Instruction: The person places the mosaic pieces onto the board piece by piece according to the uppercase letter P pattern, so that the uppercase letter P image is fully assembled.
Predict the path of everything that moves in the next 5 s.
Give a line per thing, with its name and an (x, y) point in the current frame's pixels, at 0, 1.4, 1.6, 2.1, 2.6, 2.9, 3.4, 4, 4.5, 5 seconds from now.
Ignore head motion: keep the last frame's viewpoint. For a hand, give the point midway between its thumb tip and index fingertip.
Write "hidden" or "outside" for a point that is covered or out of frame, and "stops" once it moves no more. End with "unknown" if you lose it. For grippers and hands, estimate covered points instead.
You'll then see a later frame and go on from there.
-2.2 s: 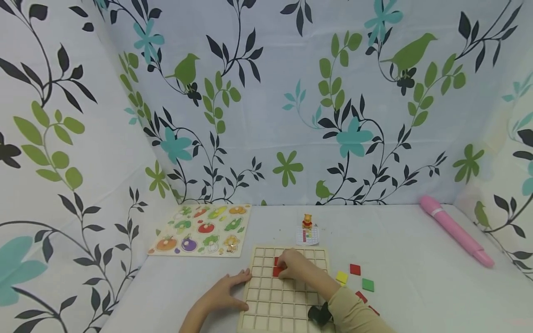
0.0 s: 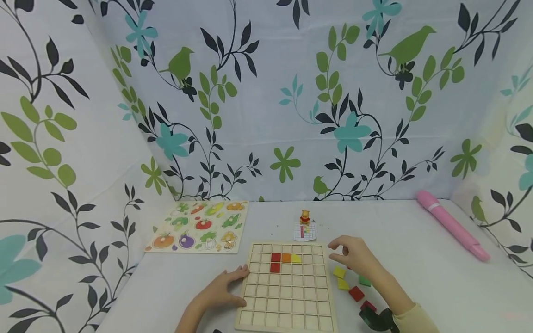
red square mosaic tile: (356, 293) (356, 293) (356, 293) (356, 293) (355, 293) (354, 292) (355, 293) (353, 284) (350, 279) (346, 276)
right hand: (324, 252) (340, 278) (343, 281) (346, 287) (348, 295) (347, 294) (348, 294) (342, 286) (339, 279) (336, 278)

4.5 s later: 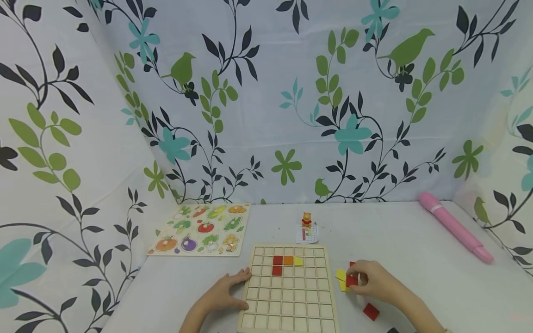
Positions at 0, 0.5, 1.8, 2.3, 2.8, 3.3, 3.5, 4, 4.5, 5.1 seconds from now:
red square mosaic tile: (351, 281) (348, 277) (315, 269) (300, 268) (288, 269) (279, 274) (277, 277) stops
right hand: (341, 282) (339, 280) (307, 269) (292, 268) (281, 270) (272, 276) (270, 279) stops

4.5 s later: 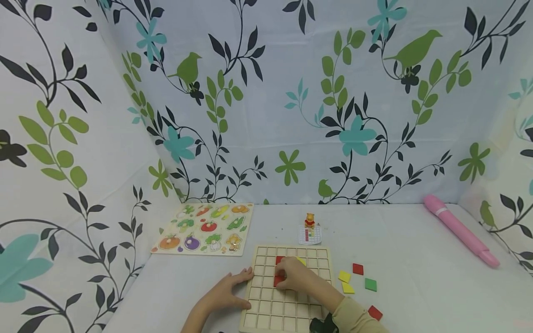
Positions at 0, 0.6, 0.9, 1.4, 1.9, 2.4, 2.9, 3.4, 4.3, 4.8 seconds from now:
right hand: (272, 282) (272, 282) (274, 279) (292, 265) (316, 258) (332, 257) (340, 258) (346, 267) (351, 271) (347, 268)

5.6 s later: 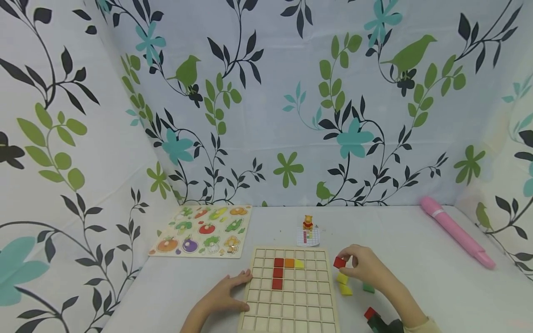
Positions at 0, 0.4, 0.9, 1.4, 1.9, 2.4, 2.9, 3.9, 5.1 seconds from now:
red square mosaic tile: (340, 263) (330, 262) (308, 265) (285, 274) (276, 285) (275, 293) stops
right hand: (333, 263) (323, 263) (302, 267) (279, 275) (270, 286) (268, 293) (271, 296) (271, 300) (298, 267)

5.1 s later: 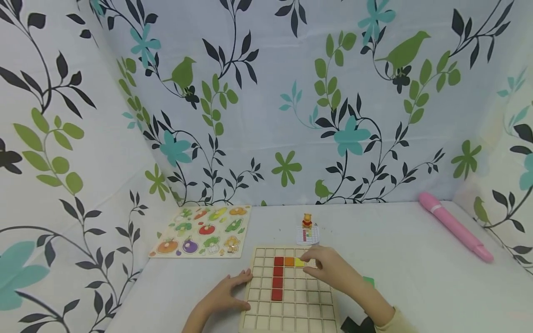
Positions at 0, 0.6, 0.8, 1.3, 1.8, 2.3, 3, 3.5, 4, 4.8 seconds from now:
red square mosaic tile: (372, 312) (372, 312) (372, 312) (372, 312) (372, 313) (368, 310) (363, 302) (345, 291) (318, 289) (281, 305)
right hand: (297, 265) (341, 278) (350, 288) (359, 301) (364, 307) (363, 309) (356, 304) (335, 292) (308, 290) (272, 307)

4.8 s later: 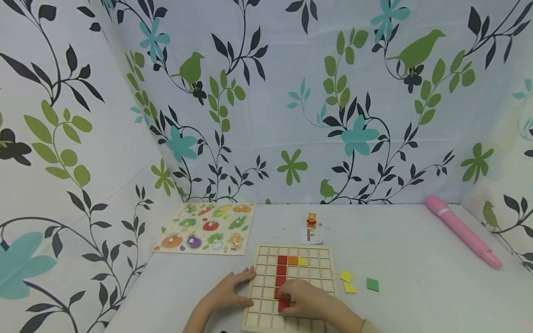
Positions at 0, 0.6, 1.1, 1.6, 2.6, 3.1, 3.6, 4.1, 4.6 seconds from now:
green square mosaic tile: (372, 284) (372, 284) (372, 284) (372, 284) (372, 284) (372, 284) (373, 284) (374, 285) (363, 274)
right hand: (275, 306) (274, 309) (274, 310) (274, 310) (330, 268) (355, 280) (361, 285) (365, 286) (354, 274)

